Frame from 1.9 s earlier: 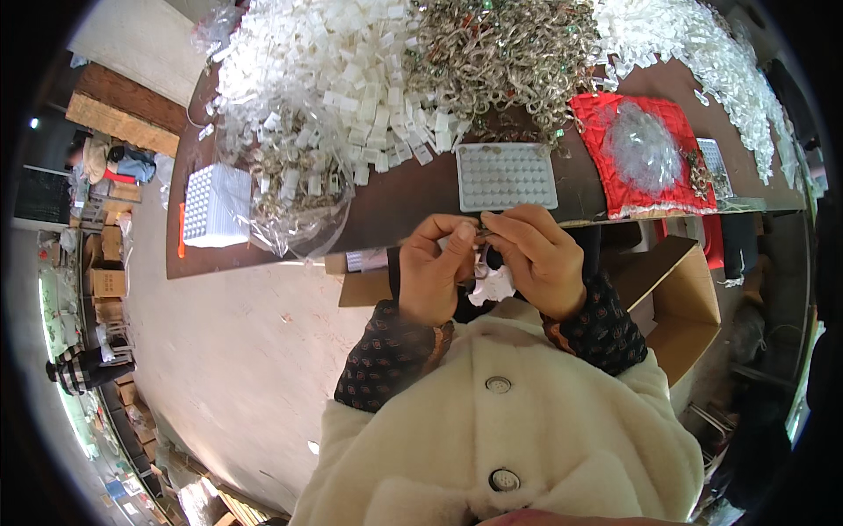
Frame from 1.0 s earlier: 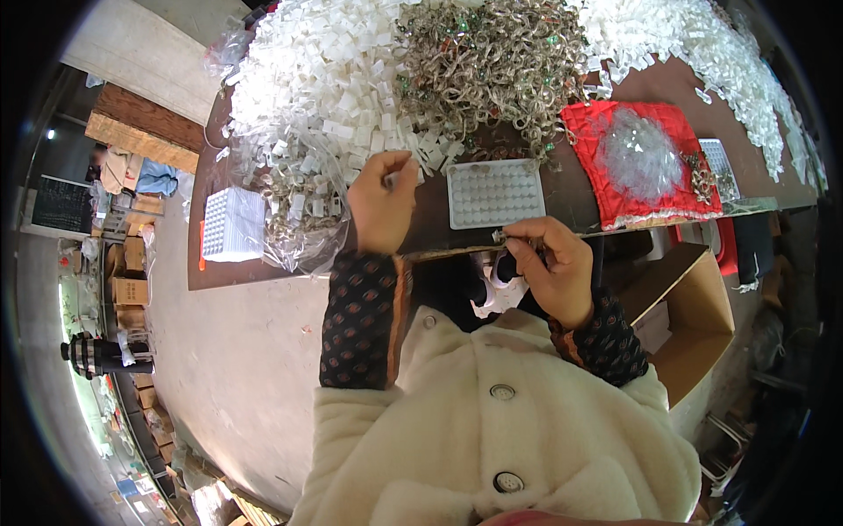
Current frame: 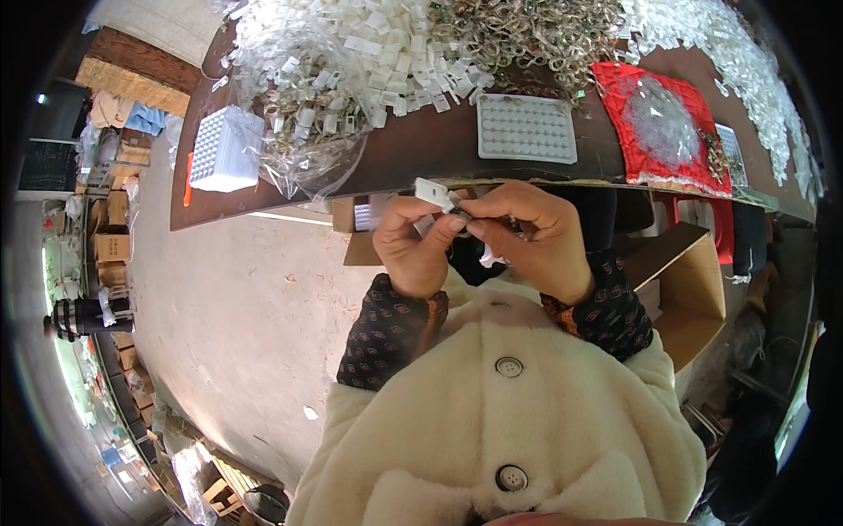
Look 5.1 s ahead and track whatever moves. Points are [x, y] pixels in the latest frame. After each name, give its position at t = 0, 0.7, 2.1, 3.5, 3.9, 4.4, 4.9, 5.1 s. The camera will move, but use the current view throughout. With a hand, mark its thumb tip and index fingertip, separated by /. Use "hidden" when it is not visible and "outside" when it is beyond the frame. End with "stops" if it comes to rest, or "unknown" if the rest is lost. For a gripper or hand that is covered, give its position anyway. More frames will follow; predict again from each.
white hinged battery case: [440, 199] [443, 185] [454, 162] [446, 159] [451, 172] [477, 194] hidden hidden
coiled LED wire light string: [477, 221] [474, 229] [477, 213] [469, 214] [475, 233] [472, 241] [470, 237] [474, 228]
left hand: [453, 219]/[431, 207] [442, 203]/[437, 195] [450, 182]/[446, 167] [440, 180]/[439, 171] [441, 191]/[446, 181] [458, 194]/[467, 197] [447, 184]/[487, 172] [449, 176]/[487, 165]
right hand: [479, 228]/[469, 208] [475, 210]/[489, 200] [488, 178]/[467, 166] [475, 146]/[469, 134] [469, 195]/[460, 175] [484, 170]/[481, 170] [483, 207]/[472, 191] [485, 204]/[479, 190]

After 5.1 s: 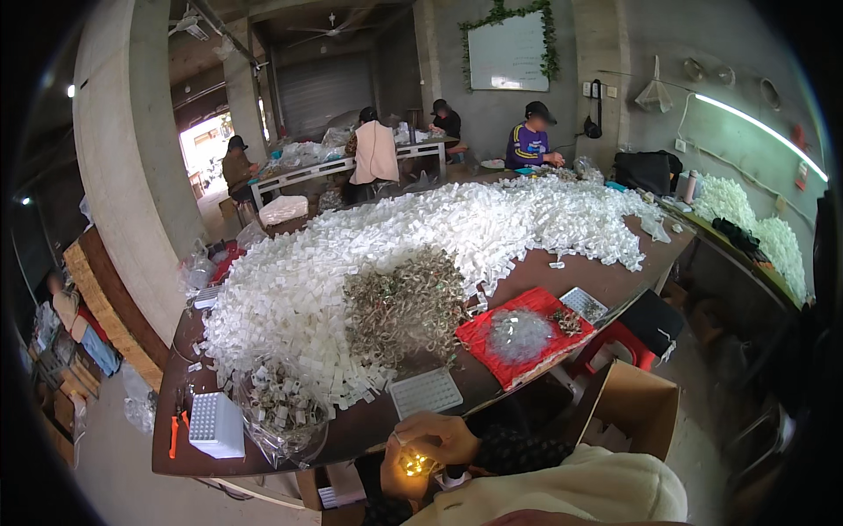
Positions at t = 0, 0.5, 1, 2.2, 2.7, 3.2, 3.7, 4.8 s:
white hinged battery case: hidden hidden [428, 445] [430, 446] [429, 446] [430, 451] [413, 449] [446, 460]
coiled LED wire light string: [415, 464] [416, 476] [440, 467] [441, 469] [437, 468] [436, 469] [430, 474] [461, 473]
left hand: [386, 437]/[409, 424] [388, 455]/[412, 446] [412, 443]/[428, 441] [419, 444]/[425, 441] [419, 448]/[421, 443] [422, 451]/[421, 449] [400, 444]/[411, 438] [446, 447]/[451, 443]
right hand: [413, 444]/[405, 437] [424, 462]/[410, 446] [504, 359]/[499, 352] [517, 339]/[516, 334] [442, 440]/[439, 438] [439, 449]/[439, 442] [441, 411]/[439, 404] [583, 397]/[584, 384]

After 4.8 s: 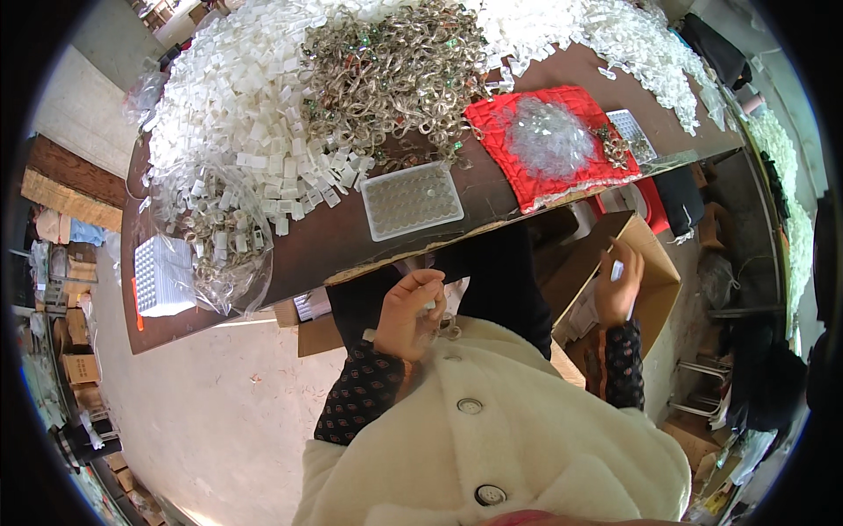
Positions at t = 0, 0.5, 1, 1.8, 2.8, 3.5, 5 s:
coiled LED wire light string: [447, 326] [425, 327] [420, 324] hidden hidden hidden hidden
white hinged battery case: hidden hidden hidden hidden [378, 251] [368, 264] [360, 265]
coiled LED wire light string: hidden hidden [509, 112] [416, 255] [432, 252] [420, 275] [400, 306]
left hand: [431, 285]/[439, 278] [406, 286]/[412, 277] [405, 276]/[415, 271] [398, 256]/[401, 253] [360, 259]/[357, 255] [383, 278]/[373, 259] [359, 282]/[359, 276]
right hand: [607, 255]/[614, 240] [425, 161]/[419, 154] [510, 111]/[507, 109] [423, 259]/[409, 243] [425, 224]/[414, 212] [408, 267]/[398, 257] [388, 287]/[408, 272]

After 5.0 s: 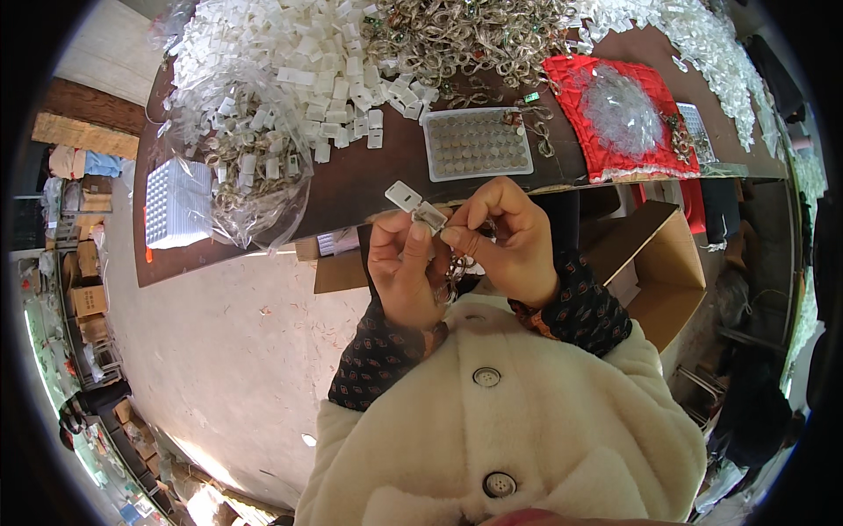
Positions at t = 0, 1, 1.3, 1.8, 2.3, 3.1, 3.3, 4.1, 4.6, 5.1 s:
white hinged battery case: [416, 206] [440, 198] [449, 199] [452, 198] [462, 200] [464, 194] [475, 203] [453, 195] [442, 200] [458, 227]
coiled LED wire light string: [457, 260] [470, 242] [469, 252] [470, 256] [473, 254] [473, 252] [480, 253] [473, 250] [461, 269] [479, 273]
left hand: [414, 226]/[413, 219] [432, 218]/[435, 208] [442, 220]/[443, 204] [444, 225]/[448, 206] [452, 222]/[458, 210] [457, 215]/[458, 204] [464, 222]/[464, 208] [448, 218]/[448, 207] [432, 219]/[440, 211] [432, 225]/[450, 220]
right hand: [446, 237]/[473, 223] [520, 168]/[517, 156] [519, 166]/[521, 154] [475, 221]/[465, 209] [479, 220]/[467, 208] [484, 211]/[477, 196] [480, 221]/[482, 188] [476, 204]/[473, 195] [463, 241]/[454, 215] [472, 240]/[463, 220]

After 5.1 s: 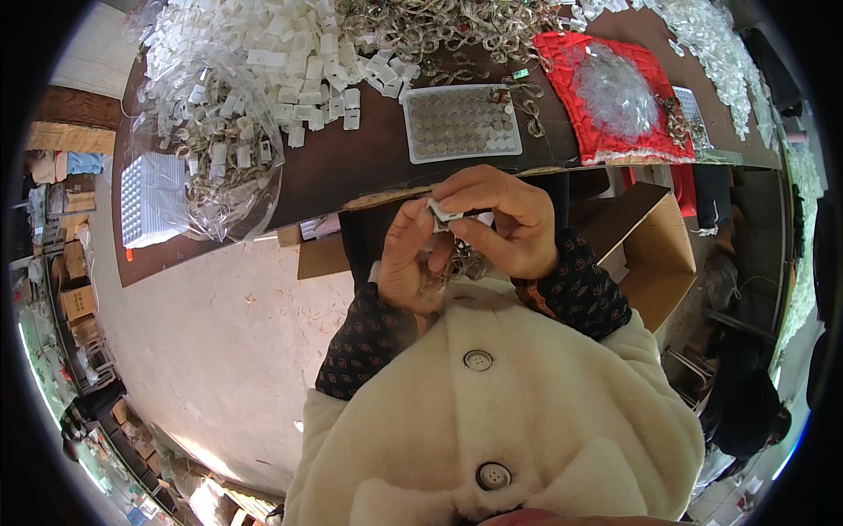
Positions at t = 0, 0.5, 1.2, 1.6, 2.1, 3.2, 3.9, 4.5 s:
white hinged battery case: [441, 213] [443, 211] [467, 207] [466, 208] [465, 213] [453, 223] [437, 218] [437, 200]
coiled LED wire light string: [465, 262] [467, 266] [486, 248] [483, 255] [486, 257] [468, 263] [470, 248] [465, 243]
coiled LED wire light string: [531, 114] [531, 114] [531, 114] [531, 114] [531, 114] [531, 114] [522, 107] [489, 166]
left hand: [413, 211]/[433, 205] [413, 206]/[435, 201] [450, 207]/[461, 203] [449, 207]/[462, 201] [446, 215]/[451, 203] [437, 226]/[437, 211] [417, 199]/[444, 196] [459, 198]/[458, 171]
right hand: [457, 227]/[447, 207] [456, 222]/[451, 212] [590, 120]/[590, 107] [594, 111]/[595, 104] [515, 194]/[514, 184] [477, 217]/[471, 211] [515, 102]/[517, 89] [507, 164]/[495, 154]

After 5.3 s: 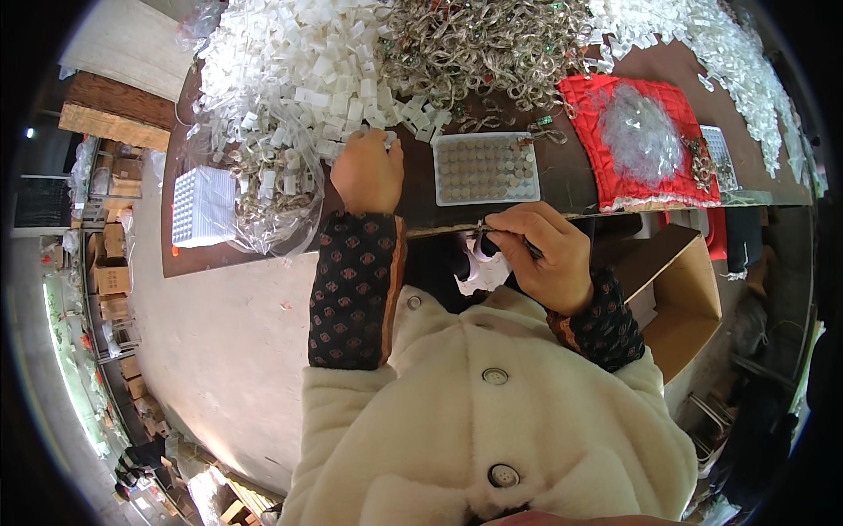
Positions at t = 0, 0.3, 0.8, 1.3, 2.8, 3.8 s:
coiled LED wire light string: [507, 234] [519, 229] [492, 248] [463, 289] [447, 287] [465, 277]
white hinged battery case: hidden [393, 148] [467, 236] [447, 240] [424, 244] [439, 230]
left hand: [397, 143]/[382, 138] [401, 150]/[385, 140] [464, 262]/[466, 236] [449, 270]/[450, 242] [430, 264]/[417, 246] [429, 248]/[437, 230]
right hand: [498, 234]/[497, 220] [510, 228]/[509, 215] [491, 230]/[487, 218] [469, 264]/[465, 255] [462, 273]/[451, 255] [503, 211]/[497, 200]

